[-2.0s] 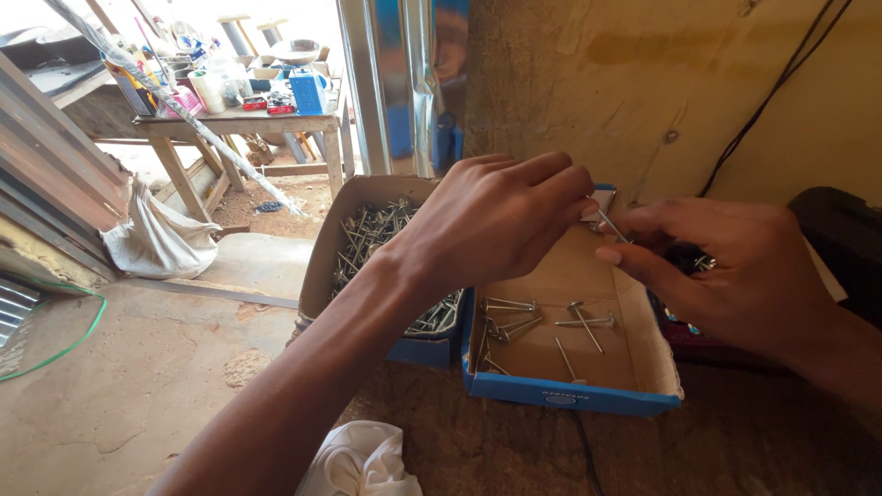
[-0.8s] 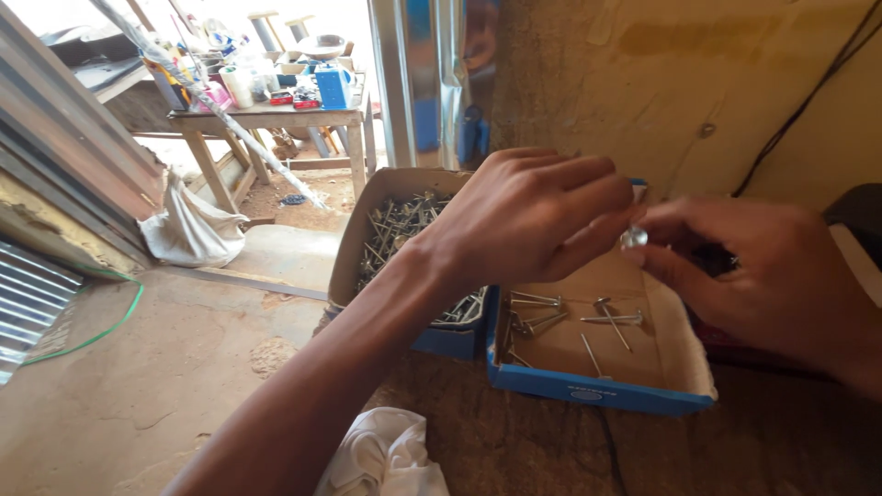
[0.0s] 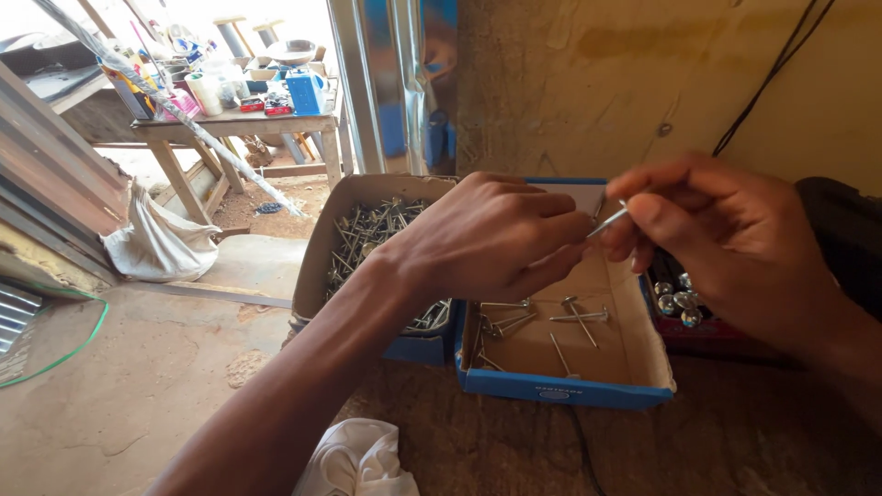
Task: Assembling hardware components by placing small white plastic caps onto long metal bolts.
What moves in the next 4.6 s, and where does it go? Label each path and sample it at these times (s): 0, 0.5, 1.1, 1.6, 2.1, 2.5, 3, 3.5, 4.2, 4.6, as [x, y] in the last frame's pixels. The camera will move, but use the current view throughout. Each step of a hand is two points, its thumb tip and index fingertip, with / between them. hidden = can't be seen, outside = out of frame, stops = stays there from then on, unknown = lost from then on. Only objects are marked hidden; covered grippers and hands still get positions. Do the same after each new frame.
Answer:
long silver umbrella-head nail: [608, 222] [587, 248] [577, 238] [583, 222] [533, 227] [503, 230] [501, 225] [496, 219] hidden hidden
left hand: [581, 252]/[563, 244] [586, 231]/[558, 231] [575, 225]/[568, 211] [558, 204]/[576, 194] [533, 204]/[524, 201] [501, 206]/[482, 205] [484, 206]/[480, 202] [473, 218]/[477, 206] [528, 192]/[540, 172] [534, 195]/[538, 176]
right hand: [647, 207]/[619, 199] [606, 268]/[595, 247] [612, 251]/[607, 222] [614, 243]/[602, 214] [610, 246]/[601, 224] [609, 250]/[605, 229] [610, 250]/[607, 231] [611, 247]/[609, 229] [618, 233]/[615, 214] [626, 233]/[618, 212]

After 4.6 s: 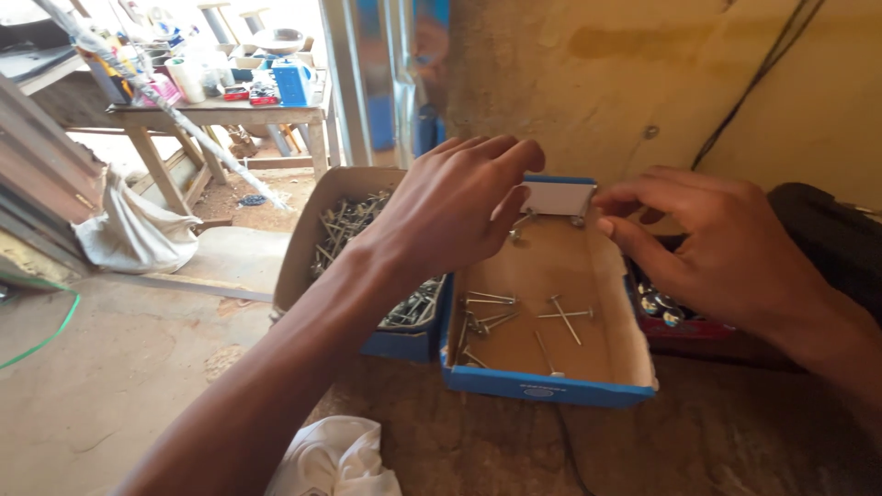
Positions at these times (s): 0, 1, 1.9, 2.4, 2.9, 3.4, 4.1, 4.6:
long silver umbrella-head nail: hidden hidden hidden [628, 210] [611, 189] [603, 194] [575, 189] [596, 203]
left hand: [520, 189]/[525, 169] [530, 195]/[535, 169] [539, 204]/[544, 182] [554, 233]/[566, 206] [562, 232]/[562, 211] [553, 211]/[553, 202] [537, 177]/[538, 171] [548, 222]/[555, 207]
right hand: [609, 227]/[602, 206] [672, 204]/[668, 180] [671, 244]/[666, 223] [646, 219]/[631, 203] [680, 171]/[657, 163] [658, 183]/[646, 175] [615, 224]/[601, 201] [632, 195]/[615, 189]

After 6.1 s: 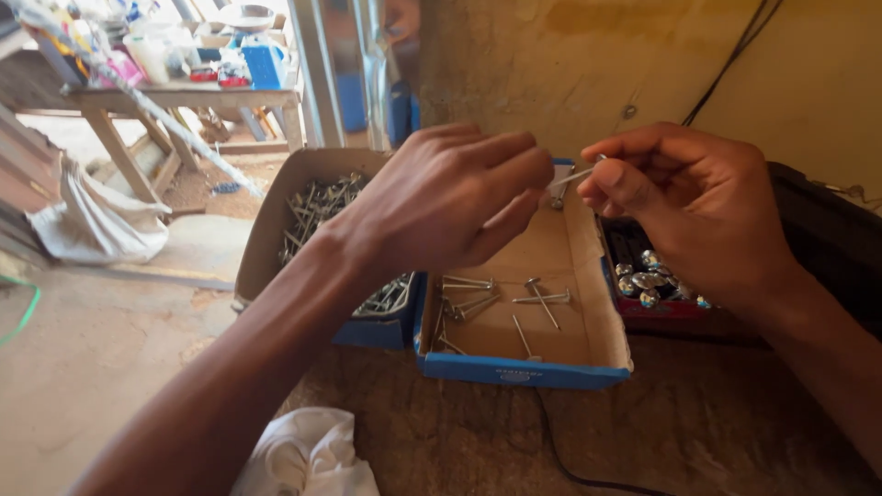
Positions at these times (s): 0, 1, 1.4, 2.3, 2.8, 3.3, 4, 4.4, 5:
long silver umbrella-head nail: [575, 175] [521, 204] [482, 208] [488, 202] [499, 198] [551, 210] stops
left hand: [537, 195]/[530, 181] [515, 171]/[493, 176] [473, 167]/[473, 168] [486, 162]/[483, 146] [496, 163]/[489, 163] [494, 175]/[491, 174] [500, 178]/[491, 179] [503, 180]/[494, 180] [496, 186]/[489, 188]
right hand: [608, 171]/[592, 159] [583, 203]/[578, 175] [586, 207]/[580, 179] [619, 171]/[618, 149] [643, 171]/[644, 148] [611, 243]/[626, 227] [609, 237]/[617, 221] [622, 244]/[640, 235] [665, 174]/[665, 160]

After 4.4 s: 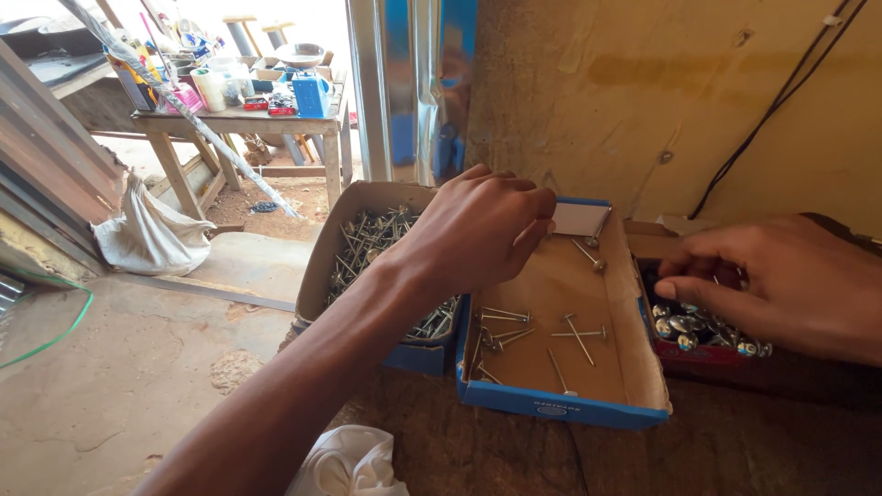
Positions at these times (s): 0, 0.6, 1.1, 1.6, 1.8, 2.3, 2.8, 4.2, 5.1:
left hand: [545, 223]/[535, 222] [538, 228]/[531, 229] [544, 231]/[541, 230] [543, 233]/[540, 229] [543, 232]/[540, 228] [544, 238]/[540, 231] [542, 237]/[545, 230] [549, 239]/[544, 237] [570, 239]/[583, 206]
right hand: [659, 290]/[677, 282] [706, 227]/[706, 213] [735, 253]/[715, 244] [770, 268]/[732, 260] [760, 254]/[717, 236] [782, 263]/[708, 247] [759, 270]/[712, 256] [711, 291]/[688, 282] [650, 236]/[634, 227]

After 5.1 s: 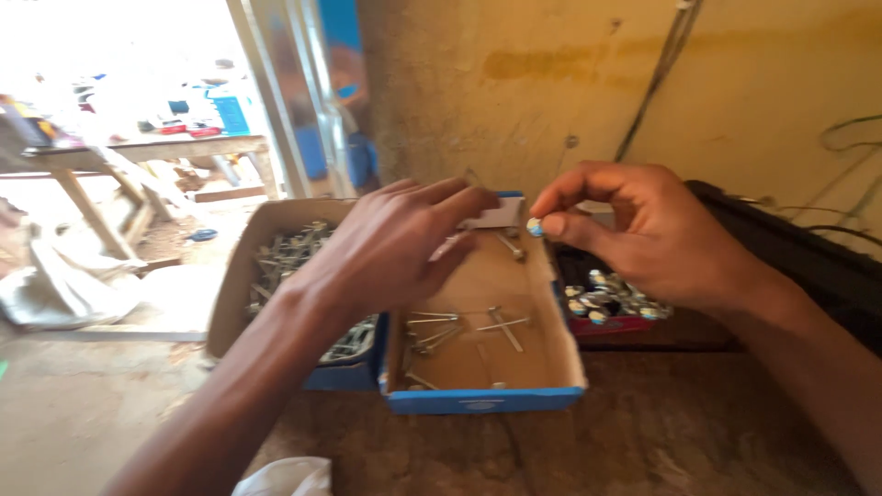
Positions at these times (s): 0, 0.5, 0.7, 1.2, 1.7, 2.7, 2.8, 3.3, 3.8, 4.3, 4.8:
long silver umbrella-head nail: [536, 227] [515, 231] [505, 207] [517, 211] [516, 234] [516, 207] [518, 204] [512, 209] [524, 205] [521, 213] [516, 219]
left hand: [480, 238]/[489, 204] [518, 251]/[516, 225] [496, 235]/[503, 217] [484, 208]/[488, 193] [511, 266]/[479, 248] [497, 228]/[492, 196] [494, 223]/[488, 194] [497, 214]/[483, 193] [511, 223]/[501, 191] [517, 232]/[505, 211] [501, 235]/[496, 220]
right hand: [552, 226]/[538, 219] [546, 235]/[559, 222] [542, 231]/[537, 197] [543, 234]/[532, 221] [553, 225]/[542, 216] [551, 214]/[551, 222] [554, 216]/[553, 234] [541, 232]/[540, 212] [559, 206]/[559, 215] [559, 206]/[556, 213] [535, 222]/[547, 224]

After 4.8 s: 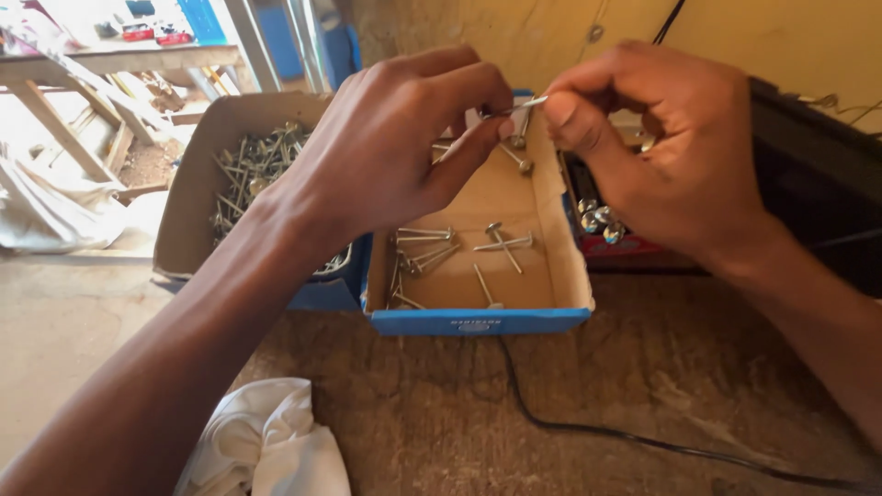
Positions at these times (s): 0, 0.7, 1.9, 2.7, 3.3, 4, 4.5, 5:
long silver umbrella-head nail: [525, 105] [530, 119] [498, 117] [535, 104] [531, 121] [505, 110] [504, 123] [538, 76]
left hand: [504, 127]/[500, 107] [504, 141]/[522, 95] [488, 95]/[499, 75] [483, 111]/[490, 93] [514, 161]/[528, 95] [496, 123]/[487, 88] [498, 112]/[465, 82] [508, 130]/[480, 104]
right hand: [549, 105]/[563, 112] [544, 126]/[550, 115] [535, 134]/[535, 108] [555, 129]/[557, 88] [544, 148]/[560, 124] [545, 148]/[536, 112] [525, 185]/[531, 135] [592, 87]/[596, 65]

